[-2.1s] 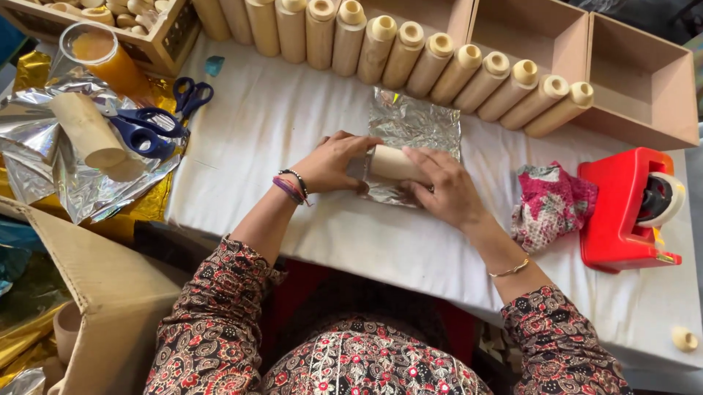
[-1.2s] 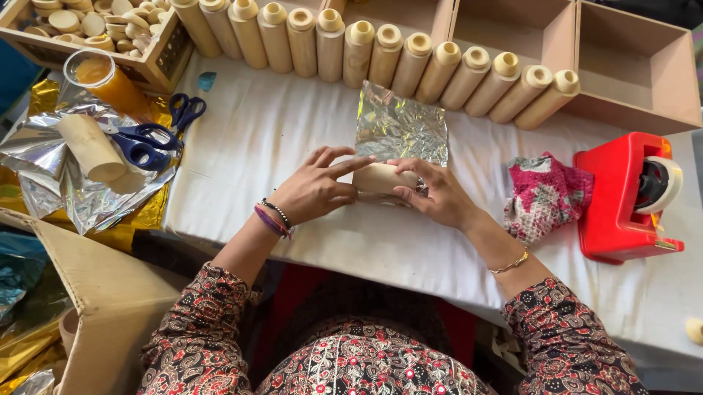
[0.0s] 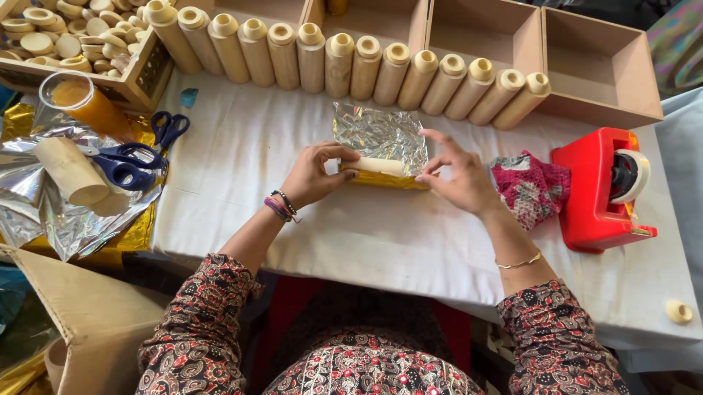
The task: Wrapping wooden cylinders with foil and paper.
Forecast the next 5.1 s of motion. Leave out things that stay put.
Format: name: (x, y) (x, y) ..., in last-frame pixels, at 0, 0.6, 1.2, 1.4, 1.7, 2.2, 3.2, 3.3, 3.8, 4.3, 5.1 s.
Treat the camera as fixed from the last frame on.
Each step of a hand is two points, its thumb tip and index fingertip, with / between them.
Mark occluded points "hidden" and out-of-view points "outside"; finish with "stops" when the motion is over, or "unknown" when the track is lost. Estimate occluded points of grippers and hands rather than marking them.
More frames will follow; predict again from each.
gold and silver foil sheet: (380, 143) (376, 138) (374, 139) (373, 140) (371, 144) (372, 150) (357, 156) (350, 154) (353, 153) (348, 157) (358, 170)
left hand: (355, 173)/(357, 157) (353, 167)/(355, 155) (351, 172)/(356, 157) (353, 173)/(357, 158) (346, 157)/(351, 152) (341, 134)/(342, 138) (349, 171)/(345, 124) (347, 170)/(335, 121) (346, 167)/(342, 143) (348, 176)/(346, 148) (355, 176)/(346, 154)
right hand: (418, 179)/(423, 132) (383, 196)/(378, 169) (368, 209)/(368, 162) (370, 201)/(367, 155) (379, 188)/(369, 155) (377, 185)/(370, 157) (372, 163)/(359, 148) (371, 155)/(357, 144) (355, 164)/(351, 143) (349, 149)/(349, 139) (375, 180)/(369, 148)

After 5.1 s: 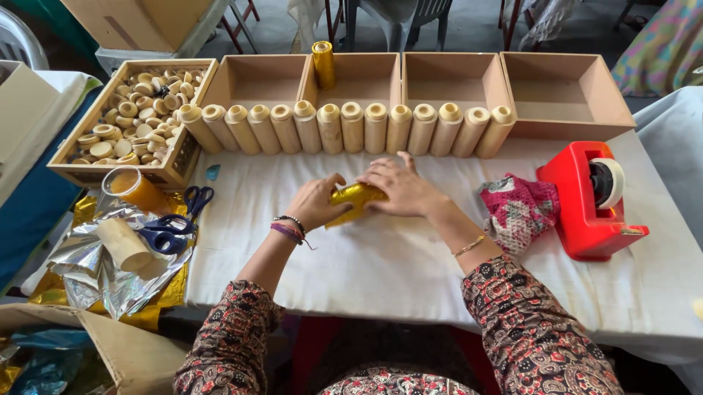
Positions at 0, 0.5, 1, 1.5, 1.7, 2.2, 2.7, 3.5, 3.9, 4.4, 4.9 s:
gold and silver foil sheet: (355, 201) (350, 188) (352, 179) (357, 176) (356, 186) (355, 179) (361, 173) (373, 180) (374, 181) (360, 183) (357, 176)
left hand: (350, 205)/(342, 188) (350, 193)/(341, 179) (346, 197)/(344, 172) (346, 194)/(340, 173) (348, 199)/(346, 179) (345, 189)/(347, 172) (344, 180)/(349, 170) (354, 192)/(355, 174) (353, 193)/(353, 166) (351, 191)/(346, 173) (344, 188)/(345, 172)
right hand: (371, 207)/(361, 180) (363, 185)/(355, 172) (380, 186)/(368, 166) (382, 187)/(375, 158) (368, 199)/(353, 160) (365, 195)/(359, 170) (360, 195)/(358, 177) (393, 171)/(383, 139) (392, 179)/(391, 143) (375, 193)/(364, 175) (375, 186)/(364, 170)

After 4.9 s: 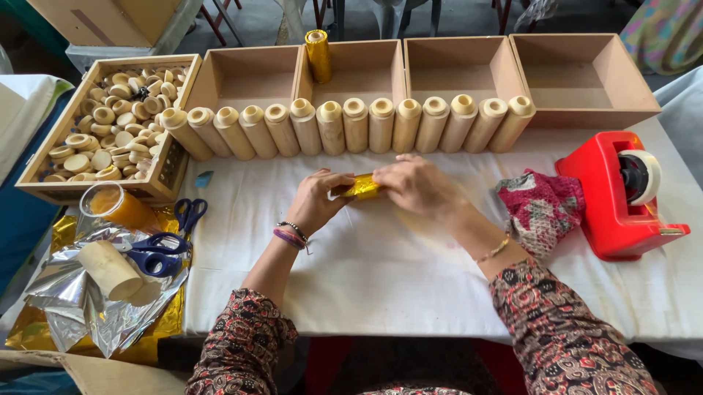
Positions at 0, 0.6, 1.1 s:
gold and silver foil sheet: (365, 185) (368, 189) (386, 186)
right hand: (385, 196)/(373, 179) (386, 200)/(375, 180) (420, 171)/(406, 139)

